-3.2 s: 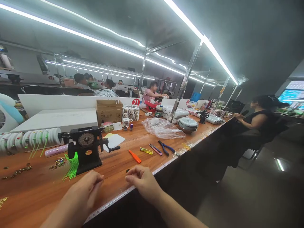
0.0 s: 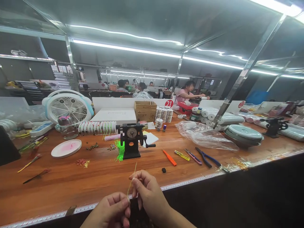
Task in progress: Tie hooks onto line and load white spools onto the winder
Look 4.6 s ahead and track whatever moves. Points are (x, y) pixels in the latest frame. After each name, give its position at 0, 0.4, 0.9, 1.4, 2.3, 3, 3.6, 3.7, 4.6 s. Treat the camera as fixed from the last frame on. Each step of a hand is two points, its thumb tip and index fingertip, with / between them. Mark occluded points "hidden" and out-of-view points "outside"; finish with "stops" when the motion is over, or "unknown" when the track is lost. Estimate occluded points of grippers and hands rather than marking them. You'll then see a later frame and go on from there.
thin neon green tube: (132, 181) (126, 169) (129, 177) (130, 177) (134, 180) (129, 182) (125, 186) stops
left hand: (132, 198)/(128, 210) (129, 178)/(130, 175) (131, 179)/(126, 194) (134, 182)/(127, 195) (139, 183)/(137, 199) (135, 186)/(131, 203) (135, 197)/(131, 215) (135, 197)/(131, 216) (132, 199)/(127, 219)
right hand: (132, 178)/(132, 182) (138, 173)/(142, 180) (134, 181)/(135, 189) (134, 181)/(136, 189) (138, 185)/(139, 194) (139, 192)/(138, 201) (132, 205)/(136, 214) (132, 201)/(138, 211) (132, 205)/(137, 213)

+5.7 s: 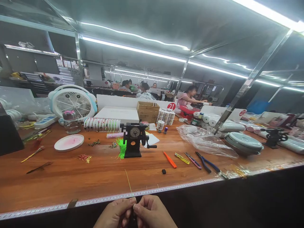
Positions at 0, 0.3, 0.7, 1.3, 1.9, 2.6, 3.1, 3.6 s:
thin neon green tube: (129, 182) (129, 182) (129, 182) (130, 182) (130, 181) (131, 182) (134, 186) hidden
right hand: (133, 204)/(138, 213) (132, 200)/(137, 211) (135, 209)/(138, 217) (133, 202)/(136, 216) (133, 206)/(136, 217) (135, 209)/(137, 216) (134, 202)/(135, 206) (131, 208)/(134, 215)

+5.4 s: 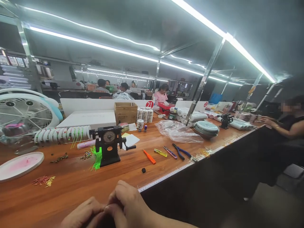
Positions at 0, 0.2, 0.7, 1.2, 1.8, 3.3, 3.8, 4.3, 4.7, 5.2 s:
orange-handled needle tool: (149, 156) (149, 156) (147, 153) (119, 178) (116, 192) (116, 195) (113, 200) (114, 203) (114, 206) (114, 199)
thin neon green tube: hidden hidden hidden hidden (107, 188) (108, 194) (105, 198) (104, 200) (105, 205) (106, 193)
right hand: (110, 212)/(112, 211) (110, 211)/(113, 209) (150, 154)/(150, 152) (119, 182)/(121, 194) (117, 196)/(106, 185) (116, 195)/(125, 209) (113, 205)/(101, 203) (114, 205)/(101, 200) (117, 212)/(101, 208) (117, 196)/(106, 208)

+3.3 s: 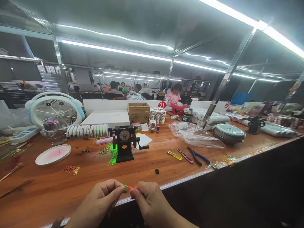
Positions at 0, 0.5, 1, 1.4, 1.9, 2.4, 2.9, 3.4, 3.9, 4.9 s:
orange-handled needle tool: (132, 189) (130, 193) (131, 196) (131, 199) (131, 193) (132, 187) (130, 188) (140, 172) (136, 181) (140, 177)
thin neon green tube: (125, 187) (123, 191) (123, 192) (124, 196) (125, 185) (127, 176) (126, 178) (123, 171) (114, 148) (124, 159)
left hand: (127, 186)/(124, 198) (124, 189)/(125, 194) (123, 189)/(124, 199) (122, 195)/(127, 201) (123, 186)/(124, 195) (127, 178)/(125, 180) (125, 178)/(124, 181) (123, 169)/(121, 179) (120, 149)/(114, 157) (125, 158)/(115, 173)
right hand: (133, 189)/(141, 204) (131, 198)/(120, 194) (133, 198)/(120, 191) (135, 205)/(121, 198) (135, 190)/(125, 199) (136, 185)/(130, 197) (136, 185)/(129, 197) (137, 171)/(136, 183) (123, 183)/(121, 190) (129, 177)/(127, 185)

